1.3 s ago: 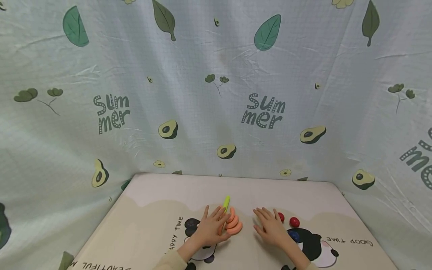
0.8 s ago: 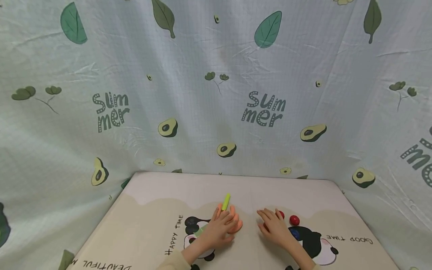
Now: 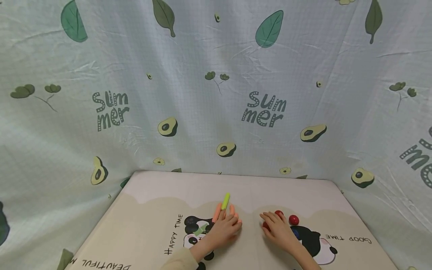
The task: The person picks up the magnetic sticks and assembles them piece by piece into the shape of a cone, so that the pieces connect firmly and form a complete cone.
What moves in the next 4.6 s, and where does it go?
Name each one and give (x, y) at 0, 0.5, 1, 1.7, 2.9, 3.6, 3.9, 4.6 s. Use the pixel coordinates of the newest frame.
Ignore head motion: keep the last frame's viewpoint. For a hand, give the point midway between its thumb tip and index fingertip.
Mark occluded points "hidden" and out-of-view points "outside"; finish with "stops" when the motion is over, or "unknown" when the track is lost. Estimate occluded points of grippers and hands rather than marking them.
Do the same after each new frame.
curved orange magnetic stick: (240, 223) hidden hidden hidden (246, 229) (250, 232) stops
left hand: (235, 229) (237, 228) (238, 230) (238, 230) (241, 230) (244, 232) (246, 234) (245, 236)

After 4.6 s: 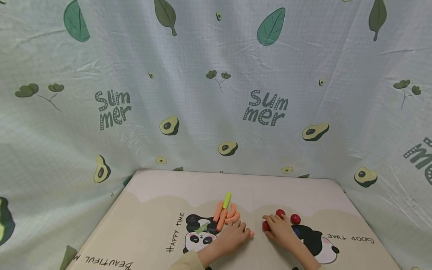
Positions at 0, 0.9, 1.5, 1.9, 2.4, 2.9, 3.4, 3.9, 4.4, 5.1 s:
curved orange magnetic stick: (251, 233) (250, 236) (251, 237) (250, 239) (249, 241) (248, 242) (247, 242) (248, 242) (250, 234) (251, 224)
red magnetic ball: (266, 227) (263, 230) (258, 233) (257, 235) (255, 237) (255, 238) (256, 241) stops
left hand: (246, 235) (245, 237) (245, 238) (245, 240) (243, 241) (242, 241) (242, 237) (247, 243) (255, 243) (252, 242)
right hand: (262, 225) (257, 231) (253, 234) (252, 236) (251, 237) (251, 239) (251, 242) (257, 235) (271, 218) (276, 211)

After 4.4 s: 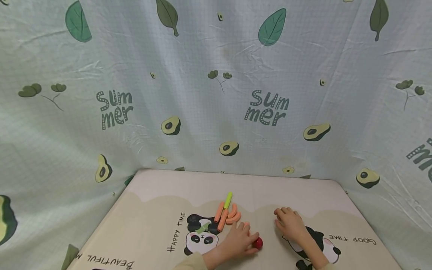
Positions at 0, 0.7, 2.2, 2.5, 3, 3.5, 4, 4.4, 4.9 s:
curved orange magnetic stick: (250, 234) (252, 224) (253, 225) (252, 224) (252, 224) (252, 222) stops
red magnetic ball: (281, 215) (280, 214) (280, 215) (280, 216) (280, 217) (275, 219) (271, 218) (266, 218) (264, 218)
left hand: (256, 243) (253, 242) (247, 237) (245, 237) (245, 237) (246, 234) stops
right hand: (272, 218) (277, 212) (277, 213) (277, 215) (275, 216) (269, 219) (265, 218) (261, 217) (259, 218)

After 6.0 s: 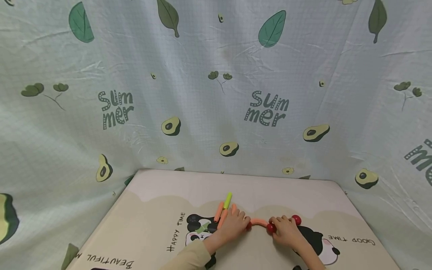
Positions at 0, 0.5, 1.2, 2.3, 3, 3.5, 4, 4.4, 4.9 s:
curved orange magnetic stick: hidden hidden hidden hidden (240, 217) (240, 218) (243, 224) (247, 227) (253, 232)
red magnetic ball: (248, 226) (248, 222) (246, 221) (247, 220) (246, 221) (246, 220) (246, 220) (246, 218) (245, 217)
left hand: (243, 223) (241, 219) (234, 217) (232, 216) (231, 216) (231, 216) (236, 222) (242, 226) (246, 230)

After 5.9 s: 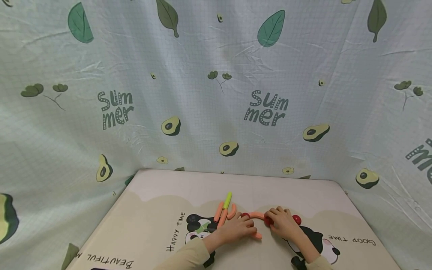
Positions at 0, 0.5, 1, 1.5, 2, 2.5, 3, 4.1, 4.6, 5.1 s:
right hand: (264, 221) (264, 221) (264, 220) (264, 219) (271, 216) (281, 216) (288, 217) (290, 222) (290, 220) (293, 219)

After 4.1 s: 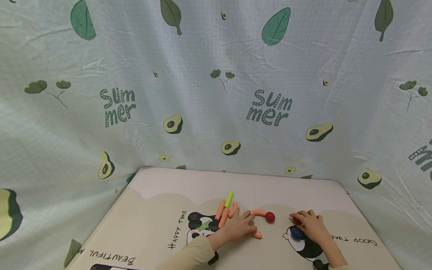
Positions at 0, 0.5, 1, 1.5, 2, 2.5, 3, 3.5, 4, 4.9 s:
curved orange magnetic stick: (257, 235) (257, 235) (257, 235) (256, 235) (257, 235) (257, 235) (257, 235) (254, 232) (250, 228) (249, 226)
red magnetic ball: (297, 220) (297, 219) (299, 218) (298, 218) (291, 220) (285, 226) (278, 230) (270, 231) (262, 229) (257, 229)
left hand: (251, 232) (251, 232) (252, 233) (252, 233) (252, 233) (252, 234) (252, 233) (249, 229) (245, 223) (246, 222)
right hand: (291, 221) (291, 220) (294, 218) (292, 218) (284, 220) (279, 227) (272, 232) (264, 232) (258, 230) (252, 230)

